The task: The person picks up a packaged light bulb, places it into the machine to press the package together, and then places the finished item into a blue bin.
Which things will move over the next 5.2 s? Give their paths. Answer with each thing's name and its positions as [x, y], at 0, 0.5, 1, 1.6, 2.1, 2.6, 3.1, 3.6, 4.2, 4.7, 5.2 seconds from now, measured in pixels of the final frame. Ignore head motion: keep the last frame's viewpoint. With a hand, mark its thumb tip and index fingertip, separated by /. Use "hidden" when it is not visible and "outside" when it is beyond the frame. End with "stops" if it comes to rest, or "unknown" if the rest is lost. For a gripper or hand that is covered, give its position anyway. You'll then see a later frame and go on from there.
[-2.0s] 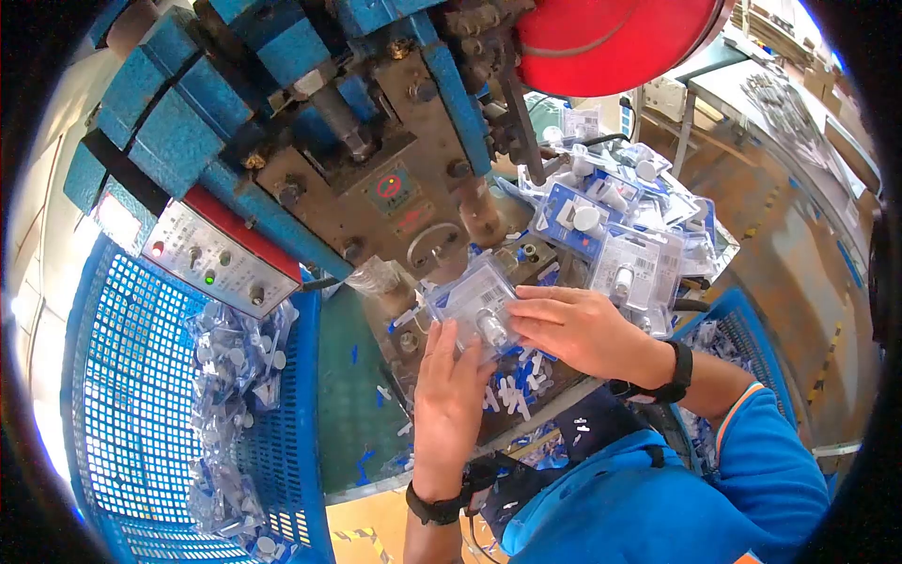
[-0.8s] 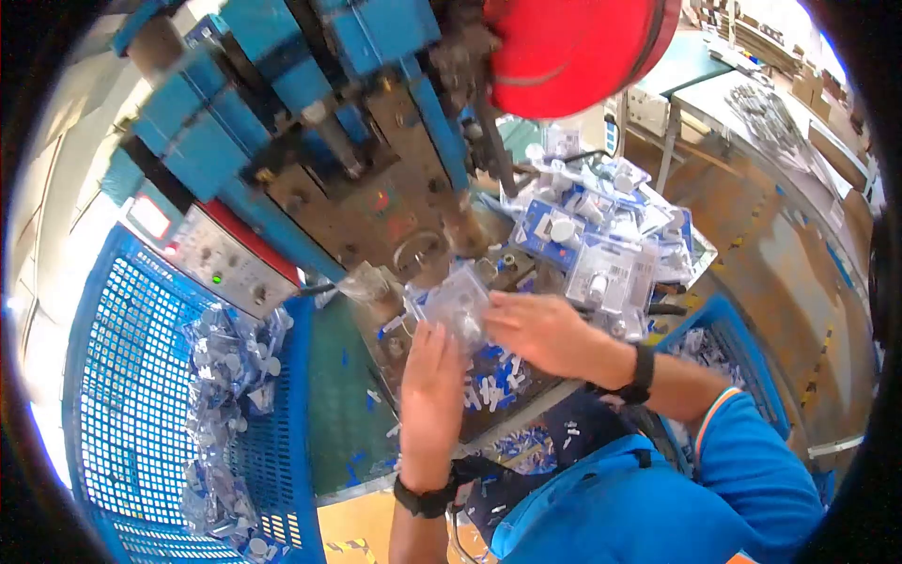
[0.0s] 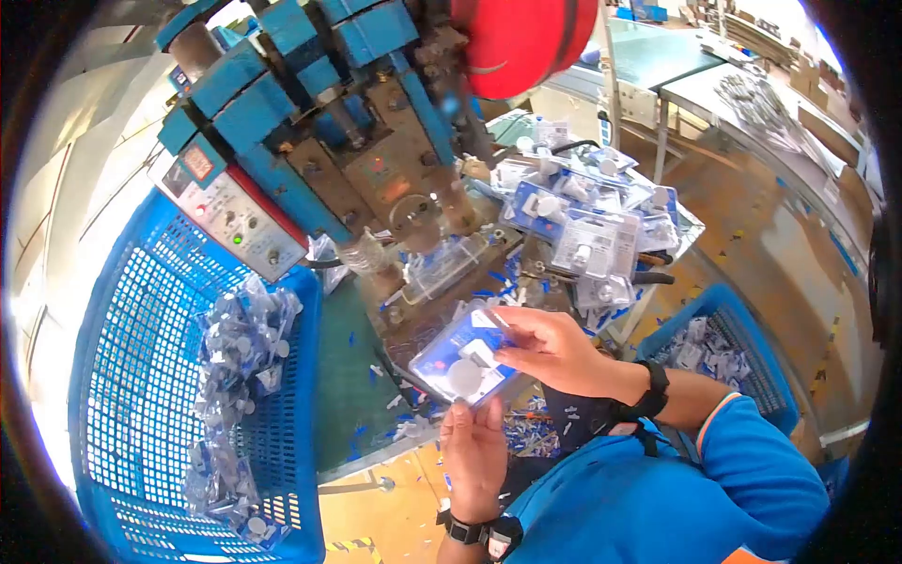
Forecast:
blister-packed light bulb: [464, 360] [485, 381] [462, 375] [451, 389] [477, 404] [459, 381] [546, 388] hidden hidden hidden hidden
blister-packed light bulb: hidden hidden hidden hidden hidden hidden hidden hidden hidden [250, 390] [267, 417]
left hand: [457, 408]/[467, 396] [458, 392]/[463, 375] [457, 407]/[456, 393] [414, 407]/[430, 387] [442, 416]/[452, 391] [445, 414]/[447, 403] [526, 408]/[519, 387] [266, 493]/[227, 509] [223, 469]/[241, 479] [274, 390]/[252, 395] [216, 490]/[193, 514]
right hand: [497, 358]/[485, 311] [500, 371]/[482, 335] [471, 384]/[479, 370] [502, 468]/[489, 463] [493, 391]/[480, 374] [486, 420]/[488, 406] [568, 400]/[553, 371] [705, 317]/[694, 283] [664, 323]/[651, 302] [668, 329]/[659, 314] [659, 332]/[653, 319]

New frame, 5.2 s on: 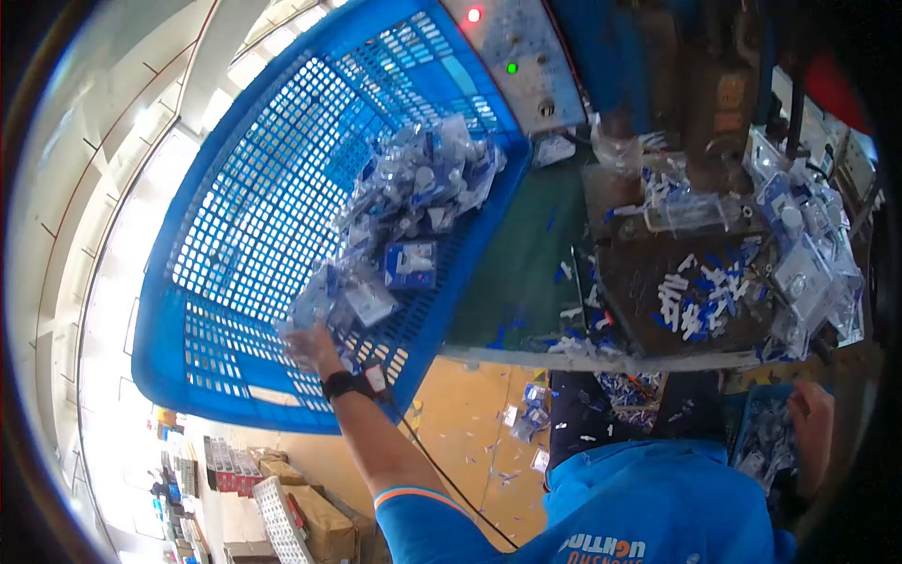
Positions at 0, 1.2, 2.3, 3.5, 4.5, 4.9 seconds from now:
left hand: [317, 319]/[277, 335] [317, 317]/[309, 310] [358, 305]/[335, 311] [367, 349]/[339, 358] [402, 243]/[382, 248] [482, 308]/[431, 305]
right hand: [797, 402]/[800, 387] [781, 402]/[781, 386] [769, 422]/[770, 406] [754, 425]/[755, 409] [744, 444]/[746, 428] [722, 448]/[725, 431]

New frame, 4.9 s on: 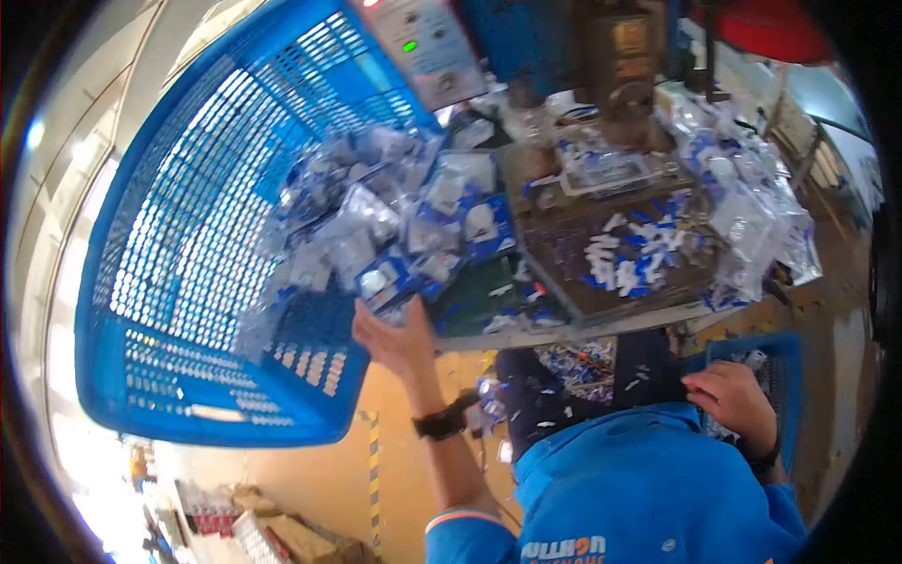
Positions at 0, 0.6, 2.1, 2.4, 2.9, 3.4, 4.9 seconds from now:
blister-packed light bulb: [399, 316] [641, 407] [619, 209] [614, 201] stops
left hand: [410, 298]/[358, 301] [686, 423]/[689, 261] [619, 254]/[620, 221] [615, 248]/[616, 215] [613, 244]/[613, 212] [614, 244]/[615, 213] [624, 251]/[628, 238]
right hand: [690, 401]/[689, 384] [690, 380]/[684, 363] [677, 245]/[670, 227] [670, 235]/[663, 217] [669, 233]/[662, 215] [668, 234]/[661, 216] [667, 257]/[662, 239]

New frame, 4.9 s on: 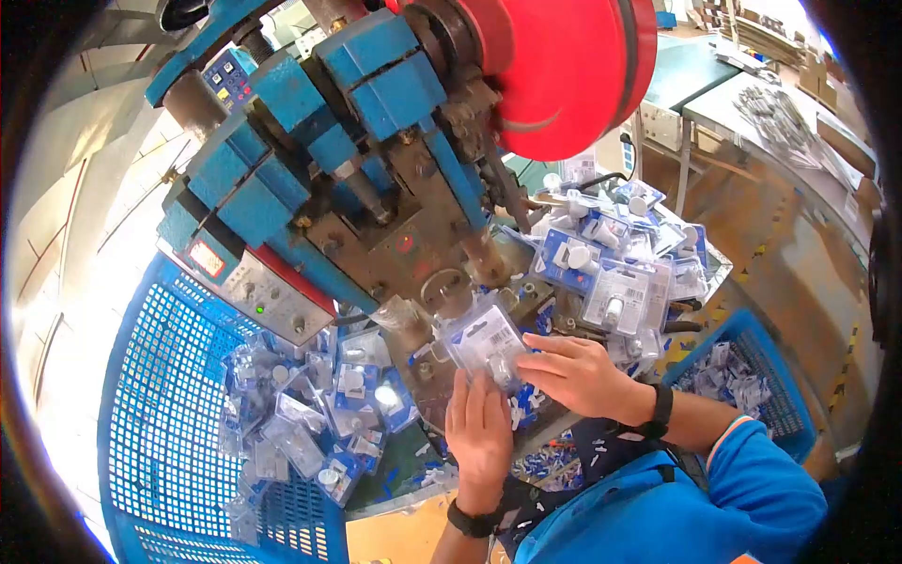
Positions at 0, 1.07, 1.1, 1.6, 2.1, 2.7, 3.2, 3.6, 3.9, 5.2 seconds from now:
blister-packed light bulb: [337, 477] [337, 477] [337, 477] [318, 479] [499, 348] [487, 339] [483, 340] [484, 340] [484, 341] [463, 394]
left hand: [498, 395]/[494, 387] [405, 476]/[388, 479] [384, 479]/[361, 482] [313, 503]/[315, 502] [478, 403]/[445, 382] [484, 392]/[483, 372] [481, 395]/[479, 370] [483, 395]/[479, 370] [480, 396]/[478, 371] [468, 435]/[467, 413]
right hand: [537, 385]/[526, 374] [734, 367]/[730, 336] [738, 361]/[735, 331] [591, 457]/[573, 438] [552, 374]/[539, 362] [533, 369]/[521, 356] [531, 369]/[518, 359] [530, 370]/[519, 358] [532, 369]/[519, 359] [530, 404]/[517, 362]

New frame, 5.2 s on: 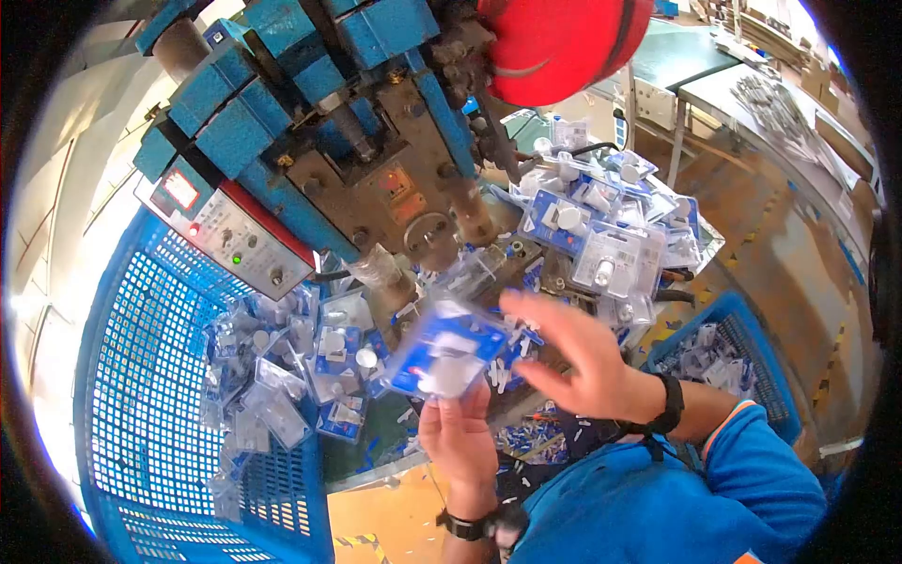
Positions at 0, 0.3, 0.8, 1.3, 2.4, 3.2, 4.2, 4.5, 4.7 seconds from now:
blister-packed light bulb: [447, 352] [473, 369] [665, 338] hidden hidden hidden hidden hidden hidden
blister-packed light bulb: [341, 416] [341, 416] [341, 416] [342, 416] [471, 297] [467, 294] [470, 296] [464, 289] [459, 285]
left hand: [451, 397]/[451, 373] [472, 414]/[484, 388] [547, 431]/[554, 424] [346, 436]/[339, 430] [488, 355]/[468, 325] [471, 350]/[465, 321] [469, 353]/[467, 319] [466, 350]/[464, 316] [466, 345]/[459, 312]
right hand: [519, 360]/[506, 311] [533, 366]/[515, 334] [706, 323]/[693, 299] [601, 373]/[592, 345] [519, 323]/[515, 310] [510, 317]/[502, 304] stops

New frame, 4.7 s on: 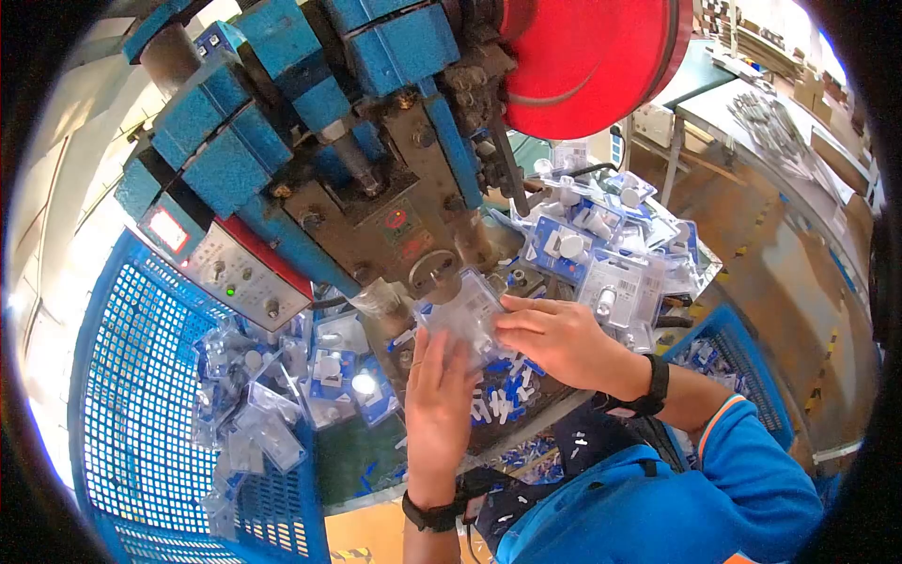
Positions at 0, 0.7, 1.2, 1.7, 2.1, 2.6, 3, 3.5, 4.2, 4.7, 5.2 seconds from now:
blister-packed light bulb: [462, 317] [477, 372] [513, 417] hidden hidden hidden hidden hidden hidden hidden hidden
blister-packed light bulb: [371, 391] [371, 391] [371, 391] [371, 391] [371, 391] [354, 376] [467, 389] [478, 344] [507, 374] [473, 330] [471, 323]
left hand: [469, 378]/[462, 346] [482, 420]/[472, 415] [495, 446]/[504, 427] [389, 439]/[365, 428] [384, 420]/[375, 409] [361, 404]/[358, 390] [476, 427]/[462, 401] [495, 410]/[479, 384] [500, 406]/[485, 371] [480, 386]/[478, 372] [483, 376]/[477, 360]
right hand: [520, 350]/[506, 337] [521, 410]/[509, 396] [550, 409]/[538, 365] [709, 360]/[709, 326] [605, 410]/[595, 385] [605, 437]/[598, 416] [540, 450]/[524, 423] [535, 378]/[520, 365] [555, 386]/[549, 370] [521, 364]/[508, 346] [520, 356]/[502, 336]

